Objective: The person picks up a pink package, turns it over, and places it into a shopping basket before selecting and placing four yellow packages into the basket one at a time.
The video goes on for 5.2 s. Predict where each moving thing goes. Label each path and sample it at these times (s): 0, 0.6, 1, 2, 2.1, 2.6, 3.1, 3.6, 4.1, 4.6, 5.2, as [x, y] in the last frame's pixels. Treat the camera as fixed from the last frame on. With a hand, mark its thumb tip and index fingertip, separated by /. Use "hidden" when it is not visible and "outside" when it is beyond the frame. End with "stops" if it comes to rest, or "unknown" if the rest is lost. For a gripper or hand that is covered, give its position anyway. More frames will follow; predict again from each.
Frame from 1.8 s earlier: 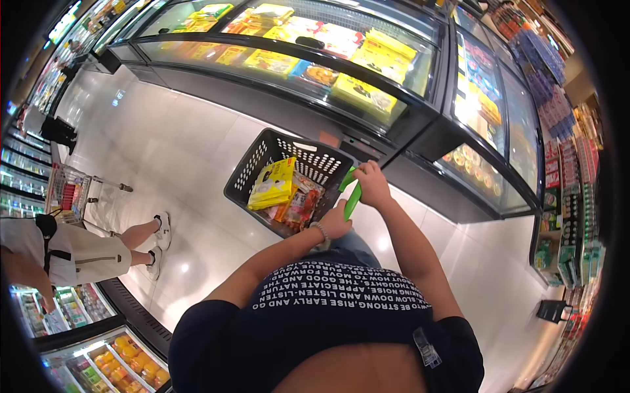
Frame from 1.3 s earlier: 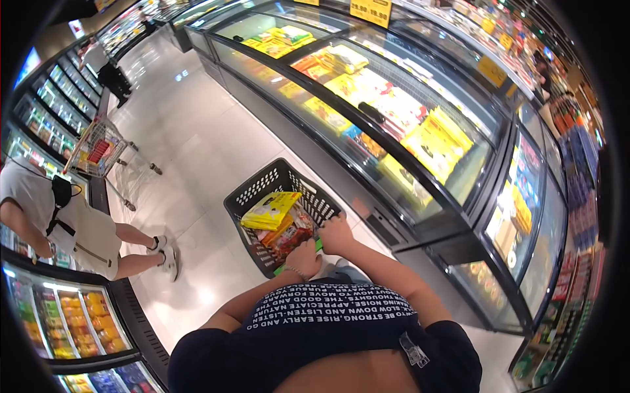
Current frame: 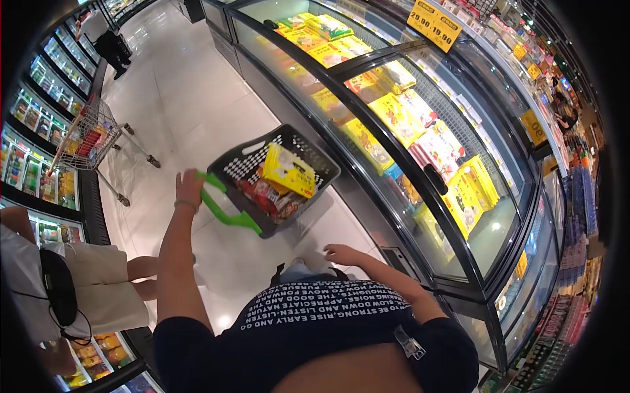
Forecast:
black shopping basket with green handle: [273, 181] [286, 158] stops
sliding glass freezer lid: [455, 157] [455, 157] [449, 156] [459, 147] [463, 142] [476, 129] stops
yellow black-sesame dumpling package: [290, 169] [290, 169] [290, 169] [290, 169] [290, 169] [290, 169] [290, 169] [290, 169] [300, 161] [302, 149] [321, 138]
yellow peanut dumpling package: hidden hidden hidden hidden hidden hidden hidden hidden [291, 162] [294, 148] [305, 147]
left hand: [198, 187]/[202, 177] [331, 158]/[329, 144] [427, 193]/[429, 172] [450, 158]/[456, 145] [452, 154]/[460, 142] [456, 145]/[459, 136] [321, 149]/[317, 151] [286, 168]/[278, 171] [290, 163]/[279, 162] [305, 157]/[297, 158] [310, 156]/[311, 150]
right hand: [325, 259]/[324, 250] [412, 229]/[413, 223] [445, 216]/[451, 208] [454, 177]/[465, 166] [462, 171]/[468, 161] [463, 162]/[472, 155] [412, 169]/[412, 157] [391, 154]/[388, 143] [377, 151]/[376, 140] [357, 159]/[355, 152] [329, 159]/[319, 128]

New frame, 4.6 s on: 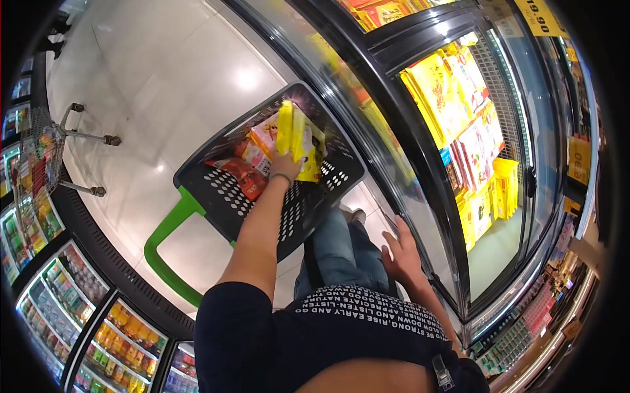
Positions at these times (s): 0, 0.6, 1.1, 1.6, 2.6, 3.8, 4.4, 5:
yellow black-sesame dumpling package: [297, 140] [347, 226] [463, 342] [497, 279] [483, 224] [467, 246] [454, 238] [469, 245]
yellow peanut dumpling package: [285, 133] [312, 215] [437, 355] [444, 295] [441, 226] [457, 216] stops
left hand: [303, 161]/[291, 156] [315, 254]/[318, 240] [454, 358]/[463, 353] [532, 270]/[539, 261] [427, 221]/[430, 218] [458, 225]/[449, 213] [464, 226]/[455, 214] [463, 221]/[454, 213]
right hand: [387, 248]/[386, 233] [346, 260]/[335, 231] [437, 330]/[463, 294] [500, 285]/[506, 260] [507, 258]/[513, 230] [473, 264]/[473, 256] [460, 261]/[461, 259] [483, 230]/[470, 220]

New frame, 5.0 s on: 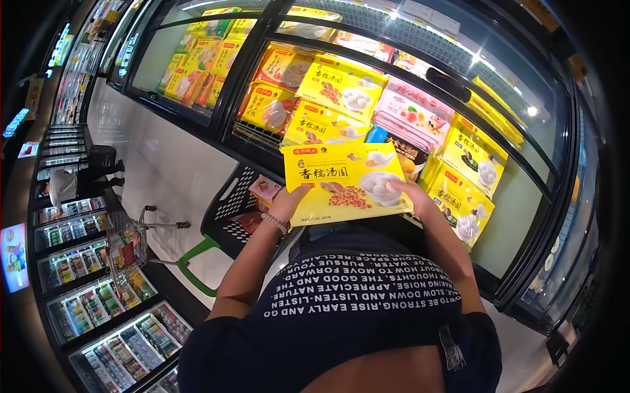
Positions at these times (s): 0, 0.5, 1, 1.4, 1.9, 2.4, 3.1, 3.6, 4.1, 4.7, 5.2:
sliding glass freezer lid: [448, 59] [448, 59] [448, 59] [448, 59] [448, 59] [438, 59] [434, 59] [436, 55] [436, 73] [407, 101] [403, 129]
yellow peanut dumpling package: [345, 182] [319, 149] [320, 137] [323, 143] [326, 142] [325, 142] [323, 140] [323, 127] stops
left hand: [308, 187]/[311, 184] [276, 137]/[279, 141] [280, 120]/[278, 119] [296, 133]/[298, 129] [291, 129]/[289, 127] [289, 128]/[285, 127] [289, 128]/[287, 128] [313, 111]/[301, 100] [355, 99]/[349, 76] [339, 144]/[329, 124] [341, 183]/[312, 161]
right hand: [392, 180]/[384, 179] [352, 158]/[346, 160] [361, 158]/[367, 158] [369, 168]/[370, 169] [416, 116]/[416, 110] [439, 79]/[443, 65] [441, 81]/[444, 67] [441, 81]/[445, 69] [427, 116]/[435, 102] [406, 163]/[415, 147] [389, 200]/[396, 182]

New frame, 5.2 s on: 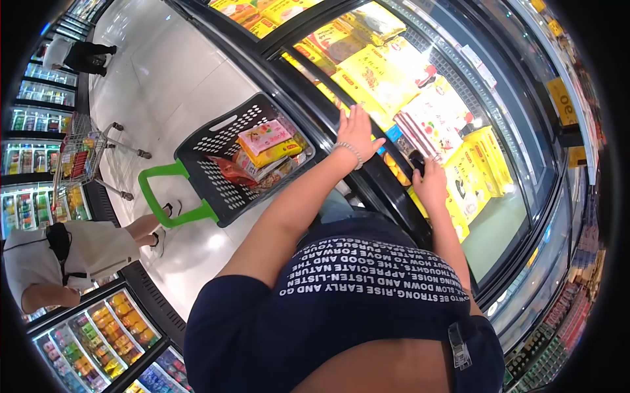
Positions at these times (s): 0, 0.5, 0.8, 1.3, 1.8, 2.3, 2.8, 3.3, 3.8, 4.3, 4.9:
sliding glass freezer lid: [433, 128] [438, 135] [443, 125] [476, 96] [487, 83] stops
pink dumpling package: [265, 137] [265, 137] [265, 137] [265, 137] [265, 137] [265, 137] [265, 137] [262, 131] [264, 130] [265, 127] [251, 129]
left hand: [381, 140]/[362, 111] [377, 148]/[363, 110] [390, 133]/[379, 96] [407, 126]/[401, 114] [378, 135]/[372, 137] [308, 146]/[313, 133] [257, 159]/[255, 163] [263, 148]/[261, 152] [264, 142]/[262, 148] [272, 141]/[265, 142] [252, 151]/[251, 140]
right hand: [417, 172]/[426, 159] [427, 188]/[433, 171] [442, 167]/[453, 148] [483, 118]/[502, 114] [401, 166]/[399, 155] [320, 152]/[315, 143] [272, 131]/[266, 126] [268, 144]/[262, 137] [268, 141]/[264, 135] [269, 145]/[263, 139] [266, 143]/[255, 131]

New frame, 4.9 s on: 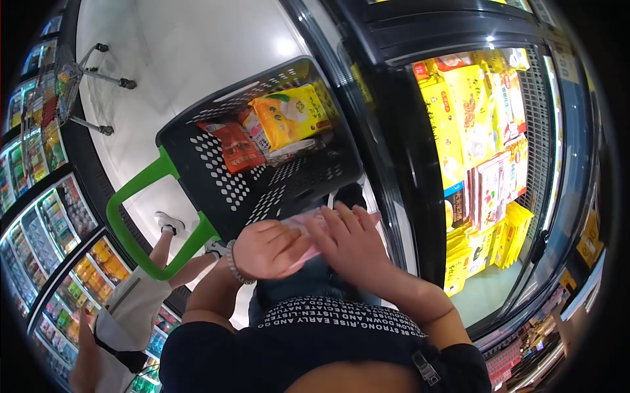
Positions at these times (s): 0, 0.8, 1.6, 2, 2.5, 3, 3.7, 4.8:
black shopping basket with green handle: [261, 147] [261, 147] [261, 147] [261, 147] [261, 147] [261, 147] [261, 147] [254, 168]
sliding glass freezer lid: [566, 196] [566, 196] [566, 196] [566, 196] [543, 210] [528, 209] [505, 226] [529, 130]
pink dumpling package: [310, 234] [492, 294] [496, 209] [498, 203] [500, 198] stops
left hand: [300, 254]/[303, 238] [483, 300]/[501, 260] [490, 181]/[489, 172] [496, 154]/[489, 151] [546, 266]/[552, 266] [515, 271]/[522, 268] [439, 314]/[455, 310] [152, 254]/[149, 251]
right hand: [326, 243]/[312, 217] [495, 296]/[490, 283] [495, 235]/[498, 229] [510, 235]/[504, 229] [549, 280]/[553, 275] [512, 278]/[521, 273] [450, 315]/[450, 311] [362, 292]/[374, 283]

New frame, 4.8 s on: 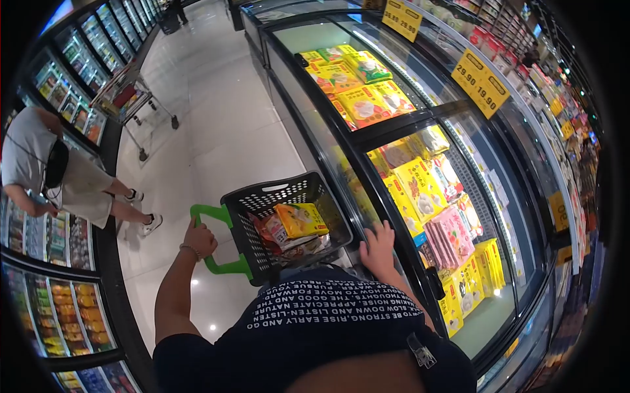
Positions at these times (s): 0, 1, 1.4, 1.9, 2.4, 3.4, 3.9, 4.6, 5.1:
black shopping basket with green handle: [285, 226] [241, 212] [238, 208] [240, 176] [244, 152] [224, 111] [216, 96] [221, 77] [214, 74]
left hand: [215, 242]/[208, 244] [212, 246]/[212, 254] [213, 244]/[214, 253] [222, 211]/[223, 220] [236, 179]/[237, 187] [243, 121]/[237, 125] [227, 104]/[221, 106] [206, 92]/[202, 95] [186, 87]/[183, 87]
right hand: [363, 244]/[367, 230] [228, 286]/[231, 273] [231, 279]/[232, 265] [238, 240]/[239, 230] [256, 203]/[255, 205] [260, 126]/[253, 122] [243, 112]/[239, 109] [215, 101]/[216, 101] [188, 100]/[193, 99]

